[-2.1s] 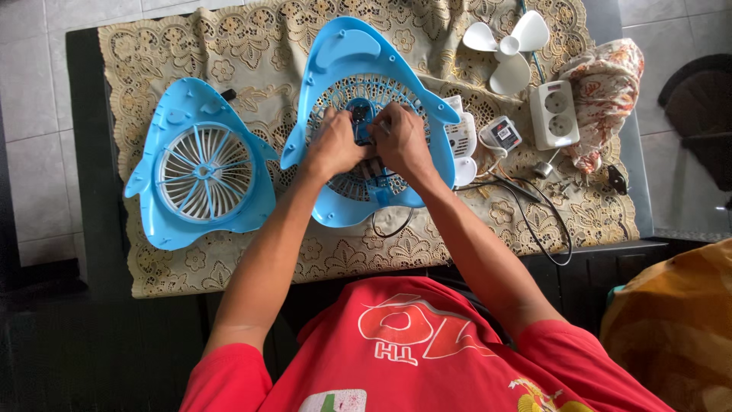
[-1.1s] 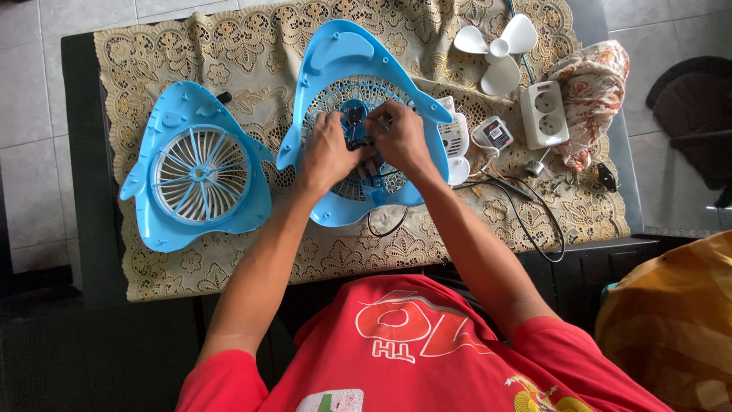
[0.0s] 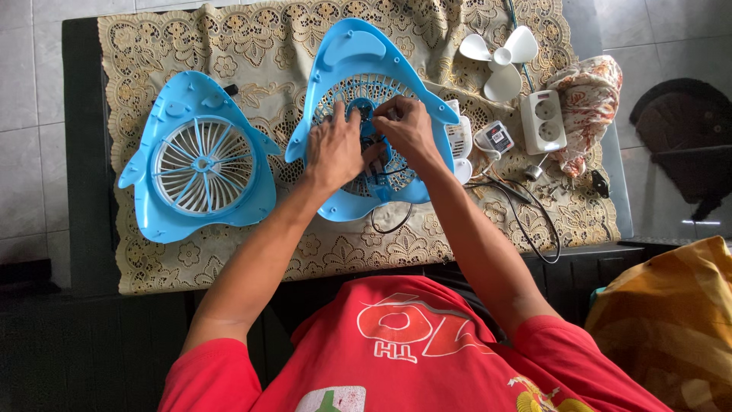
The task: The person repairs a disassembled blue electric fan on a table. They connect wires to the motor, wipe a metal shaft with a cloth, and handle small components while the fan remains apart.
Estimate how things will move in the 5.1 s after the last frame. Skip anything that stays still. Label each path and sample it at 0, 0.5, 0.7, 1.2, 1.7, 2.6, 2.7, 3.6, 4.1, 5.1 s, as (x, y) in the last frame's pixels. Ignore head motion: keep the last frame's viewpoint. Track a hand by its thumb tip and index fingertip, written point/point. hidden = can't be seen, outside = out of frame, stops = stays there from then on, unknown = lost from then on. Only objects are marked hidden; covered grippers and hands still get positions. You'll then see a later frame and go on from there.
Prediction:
clear-handled screwdriver: hidden hidden hidden hidden hidden (400, 73) (401, 75) (401, 76) (382, 74) (365, 91)
left hand: (384, 147)/(351, 112) (375, 140)/(350, 112) (365, 140)/(347, 120) (356, 135)/(348, 109) (354, 105)/(351, 96) (355, 111)/(339, 91) (354, 111)/(339, 92) (354, 109)/(342, 99) stops
right hand: (376, 120)/(378, 115) (371, 121)/(375, 115) (371, 119)/(373, 111) (362, 113)/(362, 103) (360, 100)/(365, 103) (423, 51)/(428, 37) (423, 52)/(428, 40) (419, 53)/(424, 39) (383, 53)/(395, 34) (354, 94)/(363, 77)

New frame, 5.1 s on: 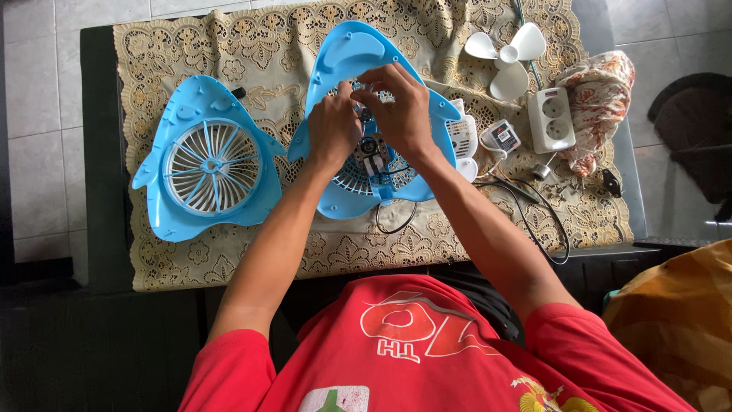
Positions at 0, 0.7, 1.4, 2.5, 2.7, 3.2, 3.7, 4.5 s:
clear-handled screwdriver: (366, 92) (368, 98) (371, 87) (385, 91) (386, 89) (388, 91) (385, 93) (376, 92)
left hand: (354, 110)/(349, 98) (350, 111)/(346, 95) (343, 103)/(345, 97) (346, 111)/(346, 105) (345, 117)/(346, 106) (345, 110)/(353, 106) (362, 104)/(346, 87) (340, 95)/(323, 92)
right hand: (356, 95)/(363, 77) (351, 97)/(351, 85) (363, 84)/(373, 69) (384, 75)/(393, 64) (385, 75)/(393, 65) (386, 79)/(393, 69) (388, 86)/(378, 78) (360, 98)/(362, 91)

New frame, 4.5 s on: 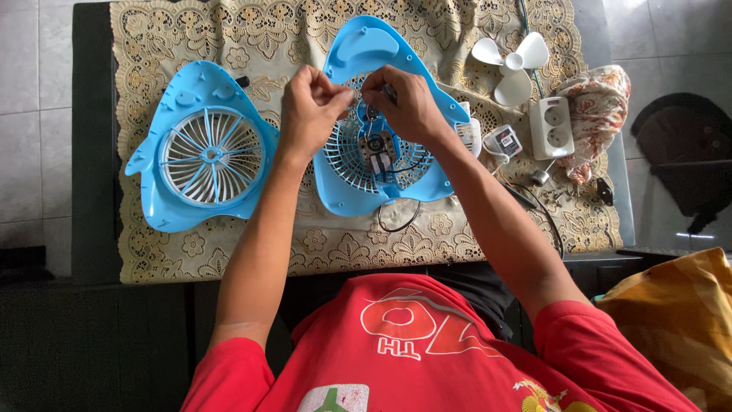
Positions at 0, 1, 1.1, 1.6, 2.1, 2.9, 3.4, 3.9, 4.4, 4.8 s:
clear-handled screwdriver: (384, 92) hidden hidden hidden hidden hidden hidden (393, 79) (381, 89) (380, 90)
left hand: (347, 92)/(330, 87) (336, 103)/(325, 111) (337, 102)/(326, 110) (339, 101)/(329, 109) (339, 102)/(331, 108) (339, 103)/(326, 108) (330, 110)/(321, 112) stops
right hand: (368, 96)/(370, 89) (372, 112)/(370, 108) (374, 114)/(372, 109) (375, 114)/(374, 111) (376, 113)/(375, 110) (373, 114)/(371, 108) (375, 99)/(373, 97) (388, 67)/(400, 54) (377, 87)/(389, 73) (375, 88)/(389, 77)

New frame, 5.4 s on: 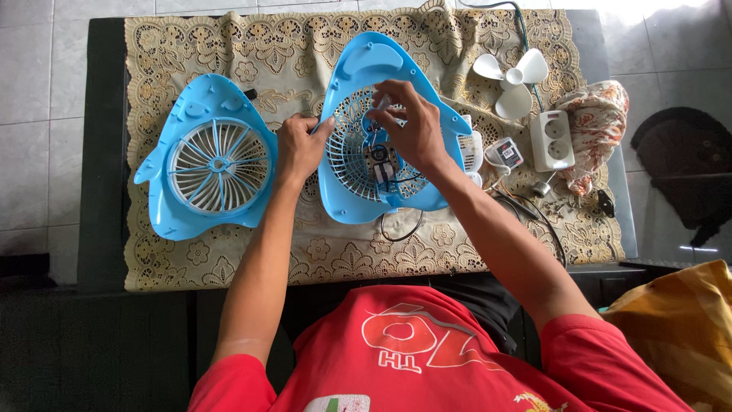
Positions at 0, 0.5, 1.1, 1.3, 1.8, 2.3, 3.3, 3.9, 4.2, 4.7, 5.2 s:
clear-handled screwdriver: (382, 106) (383, 124) (377, 106) (375, 112) (380, 115) stops
left hand: (334, 120)/(325, 131) (333, 119)/(320, 135) (337, 120)/(330, 127) (338, 120)/(328, 131) (337, 118)/(330, 120) (339, 117)/(331, 119) (341, 118)/(334, 116) (338, 123)/(335, 123) stops
right hand: (370, 113)/(378, 86) (376, 132)/(375, 102) (356, 115)/(376, 96) (361, 105)/(387, 97) (371, 104)/(390, 99) (369, 104)/(385, 101) (375, 112)/(390, 94) (393, 113)/(391, 107) (386, 114)/(399, 118) (395, 118)/(395, 115) (378, 121)/(388, 110)

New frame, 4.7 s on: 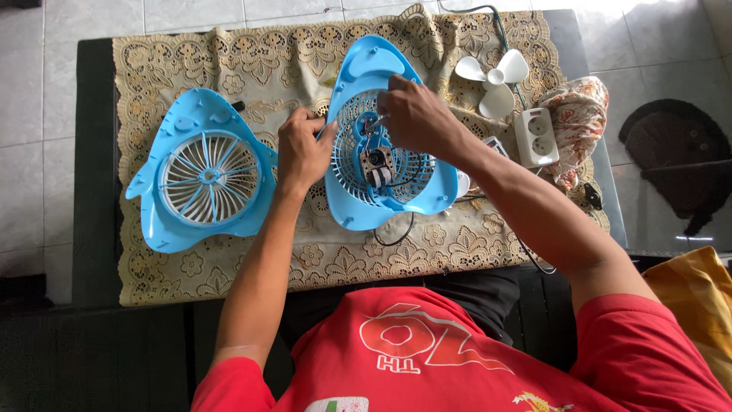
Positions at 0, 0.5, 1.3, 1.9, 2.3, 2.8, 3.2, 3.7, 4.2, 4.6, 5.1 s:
blue fan rear housing with mesh grille: (383, 136) (381, 136) (378, 135) (377, 135) (372, 139) (371, 136) (366, 135) (366, 134) (363, 135) (373, 143) (374, 140)
clear-handled screwdriver: (379, 119) (375, 119) (365, 121) (377, 107) (380, 118) (381, 114) (371, 111) (370, 109) (369, 109) (439, 62) (432, 87)
left hand: (336, 125)/(332, 123) (334, 127)/(330, 126) (336, 125)/(326, 129) (328, 128)/(322, 127) (364, 126)/(349, 110) (374, 135)/(361, 124) (372, 134)/(361, 119) (371, 135)/(361, 119) (369, 133)/(360, 120) (376, 164)/(361, 137) (379, 200)/(362, 150)
right hand: (388, 118)/(388, 115) (372, 122)/(381, 111) (367, 111)/(374, 118) (369, 109)/(374, 109) (381, 109)/(388, 107) (387, 107)/(384, 112) (366, 112)/(369, 106) (374, 98)/(378, 103) (370, 93)/(376, 101) (420, 67)/(430, 55) (444, 95)/(443, 86)

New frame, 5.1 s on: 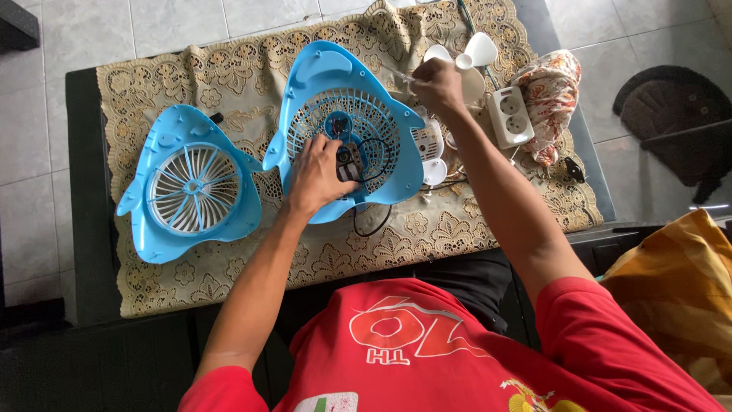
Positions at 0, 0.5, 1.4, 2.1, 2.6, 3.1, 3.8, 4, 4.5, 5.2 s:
clear-handled screwdriver: (403, 78) (407, 81) (418, 88) stops
small metal fan motor: (347, 165) (353, 161) (336, 134) (338, 133) (340, 138) (341, 137) (342, 157) (343, 160) (338, 163) hidden
black power cord: (457, 183) (457, 183) (385, 224) (489, 196) (478, 184) (477, 176) (458, 186) stops
left hand: (356, 189)/(336, 144) (353, 184)/(341, 147) (343, 153)/(325, 126) (343, 157)/(326, 126) (349, 160)/(329, 130) (354, 157)/(332, 133) (345, 174)/(332, 143) (340, 179)/(341, 136) (341, 177)/(330, 139) (373, 179)/(361, 170)
right hand: (415, 84)/(414, 76) (391, 93)/(382, 91) (370, 143)/(367, 141) (388, 221)/(384, 219) (380, 245)/(387, 240) (445, 253)/(450, 228) (388, 196)/(386, 187) (392, 195)/(393, 189) (392, 193)/(390, 194) (396, 190)/(399, 191)

